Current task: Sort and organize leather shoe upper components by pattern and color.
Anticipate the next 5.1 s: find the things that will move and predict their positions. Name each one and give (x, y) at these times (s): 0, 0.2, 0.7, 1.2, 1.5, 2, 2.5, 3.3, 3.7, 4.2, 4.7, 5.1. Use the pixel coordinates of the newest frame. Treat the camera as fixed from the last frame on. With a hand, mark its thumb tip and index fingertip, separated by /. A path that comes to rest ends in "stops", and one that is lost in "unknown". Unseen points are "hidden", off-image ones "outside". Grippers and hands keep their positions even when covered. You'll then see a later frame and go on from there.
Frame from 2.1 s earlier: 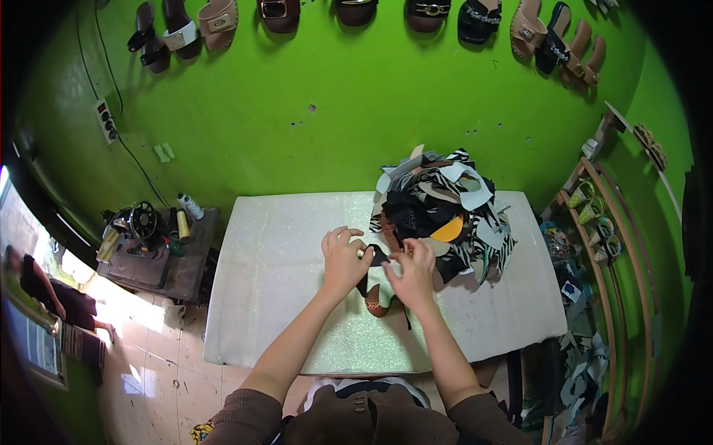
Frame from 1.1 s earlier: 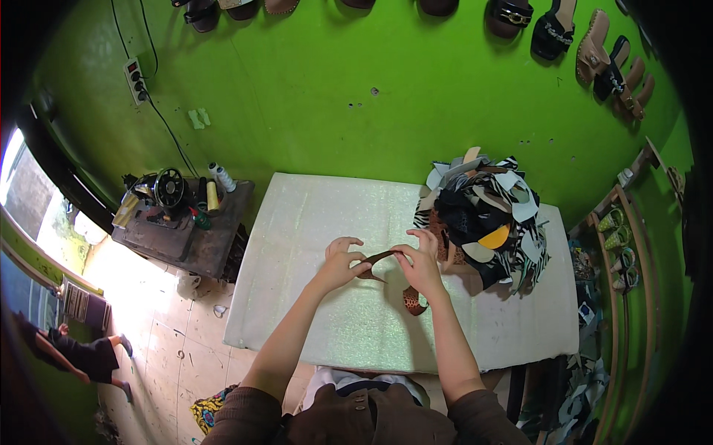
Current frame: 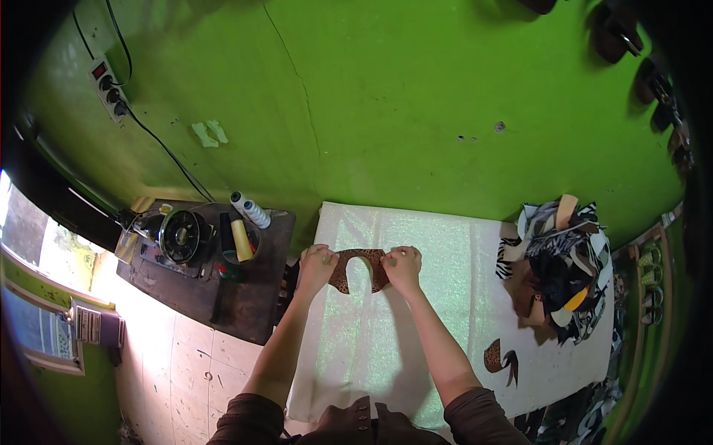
leopard-print shoe upper: (360, 263) (356, 249) (357, 233) stops
leopard-print shoe upper: (499, 359) (499, 359) (499, 359) (499, 359) (499, 359) (499, 359) (499, 359) (497, 354) (478, 348) (463, 342) (452, 333) (428, 326)
left hand: (336, 258)/(331, 258) (336, 244)/(332, 244) (341, 234)/(336, 222) (355, 246)/(348, 230) (383, 265)/(375, 248) (439, 288)/(426, 270) (478, 311)/(472, 293) (480, 359)/(481, 351) (463, 349)/(465, 341) (455, 344)/(455, 333) (441, 340)/(436, 338) (413, 328)/(409, 325)
right hand: (381, 262)/(385, 262) (378, 246)/(382, 246) (378, 236)/(385, 221) (373, 250)/(382, 233) unknown

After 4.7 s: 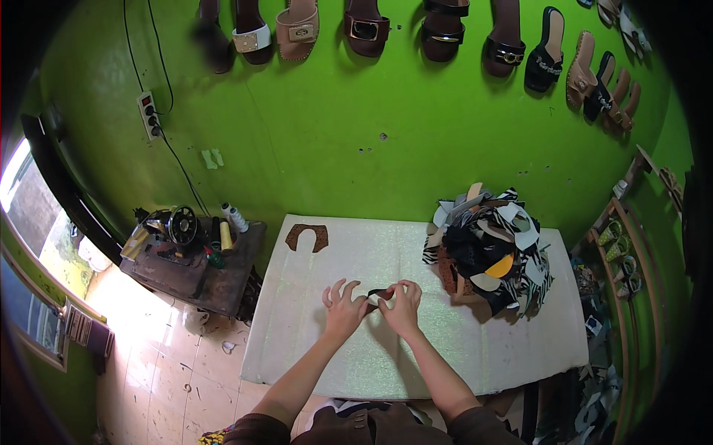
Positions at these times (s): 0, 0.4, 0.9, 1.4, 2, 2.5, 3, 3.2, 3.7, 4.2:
leopard-print shoe upper: (375, 297) (354, 291) (320, 268) (305, 248) (309, 236) stops
left hand: (367, 304)/(363, 303) (342, 292)/(339, 289) (306, 265)/(301, 264) (295, 244)/(290, 247) (302, 233)/(295, 235) (299, 230)/(294, 226) (314, 253)/(312, 244) (313, 253)/(308, 240) (306, 253)/(290, 243) (324, 270)/(317, 266)
right hand: (380, 301)/(388, 293) (371, 292)/(375, 288) (342, 269)/(347, 270) (325, 252)/(329, 256) (329, 239)/(334, 241) (331, 238)/(335, 234) (317, 253)/(320, 241) (316, 253)/(324, 239) (322, 251)/(341, 242) (341, 263)/(349, 261)

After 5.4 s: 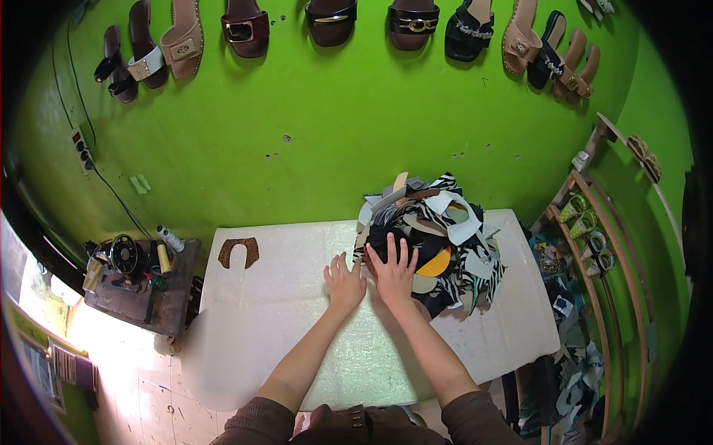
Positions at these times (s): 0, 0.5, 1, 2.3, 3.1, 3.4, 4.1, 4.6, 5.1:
leopard-print shoe upper: hidden hidden (375, 266) (360, 294) (354, 313) (349, 316) (347, 320) (334, 326) (285, 329)
left hand: (363, 279)/(359, 260) (371, 271)/(366, 250) (373, 271)/(372, 259) (358, 291)/(357, 283) (343, 313)/(343, 308) (342, 314)/(339, 309) (340, 322)/(333, 307) (326, 323)/(324, 316) (287, 324)/(287, 317)
right hand: (376, 264)/(374, 248) (400, 245)/(394, 234) (385, 273)/(393, 258) (378, 286)/(385, 281) (359, 310)/(365, 303) (366, 298)/(371, 293) (358, 303)/(360, 297) (351, 312)/(352, 304) (309, 322)/(311, 316)

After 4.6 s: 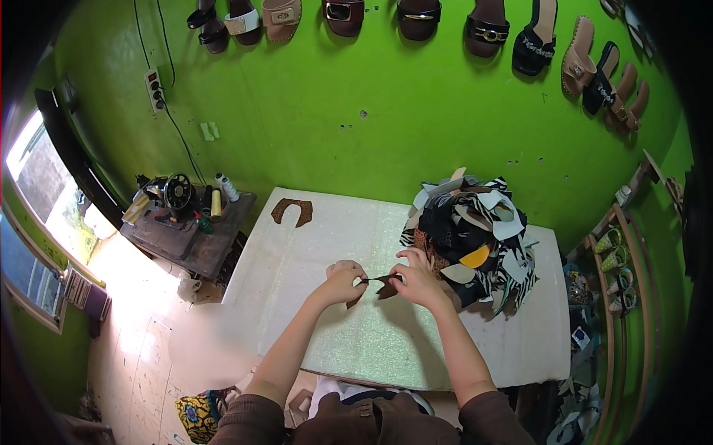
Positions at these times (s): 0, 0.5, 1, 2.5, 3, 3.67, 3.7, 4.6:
leopard-print shoe upper: (375, 285) (331, 283) (298, 248) (294, 208) (298, 205) (292, 209) stops
left hand: (364, 288)/(363, 283) (327, 282)/(328, 276) (288, 249)/(288, 244) (289, 212)/(286, 209) (294, 221)/(289, 204) (358, 277)/(364, 269) (363, 275)/(369, 267) (415, 255)/(417, 244)
right hand: (391, 282)/(393, 275) (348, 285)/(351, 280) (323, 256)/(328, 253) (315, 212)/(317, 205) (302, 226)/(308, 212) (364, 273)/(365, 265) (369, 271)/(371, 263) (435, 244)/(444, 226)

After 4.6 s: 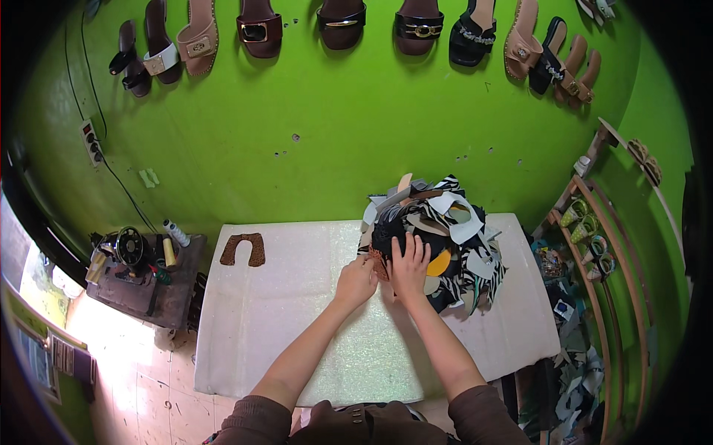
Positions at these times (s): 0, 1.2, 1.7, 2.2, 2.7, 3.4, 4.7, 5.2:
black shoe upper: (392, 236) (400, 248) (405, 242) (396, 246) (348, 295) (314, 297) (270, 301) (262, 304)
left hand: (374, 274)/(373, 262) (377, 275)/(376, 262) (390, 274)/(386, 257) (379, 269)/(379, 252) (350, 286)/(350, 281) (294, 292)/(292, 279) (273, 299)/(273, 305) (264, 301)/(270, 302)
right hand: (392, 259)/(398, 239) (416, 267)/(415, 253) (431, 232)/(434, 232) (400, 239)/(402, 248) (363, 294)/(369, 267) (333, 284)/(334, 284) (284, 302)/(286, 296) (276, 291)/(276, 289)

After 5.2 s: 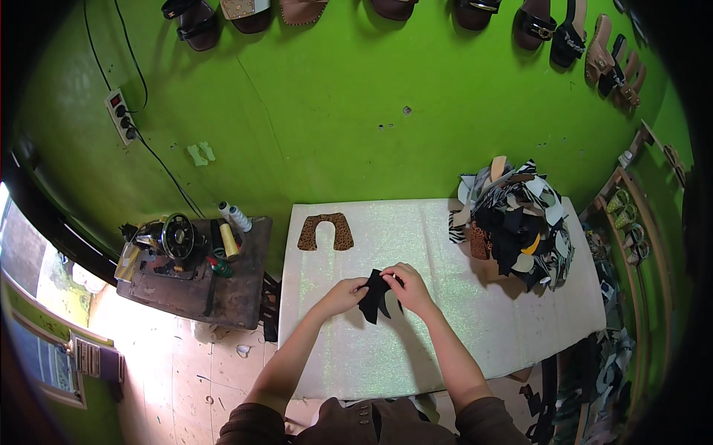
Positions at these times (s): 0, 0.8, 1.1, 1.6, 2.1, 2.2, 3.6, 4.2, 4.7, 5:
black shoe upper: (375, 294) (368, 297) (368, 291) (380, 262) (377, 222) stops
black shoe upper: hidden hidden hidden hidden hidden hidden (500, 248) (493, 250) (498, 230) (498, 226)
left hand: (367, 289)/(373, 290) (362, 298)/(363, 293) (358, 293)/(360, 289) (355, 267)/(355, 268) (360, 229)/(354, 224) (360, 228)/(353, 221) (407, 274)/(404, 272) (488, 256)/(488, 249) (503, 245)/(504, 233) (507, 243)/(506, 233)
right hand: (386, 277)/(385, 275) (379, 296)/(379, 291) (383, 298)/(382, 296) (400, 258)/(398, 256) (398, 222)/(397, 215) (397, 220)/(396, 213) (421, 278)/(420, 276) (508, 251)/(511, 242) (516, 233)/(526, 214) (516, 237)/(527, 216)

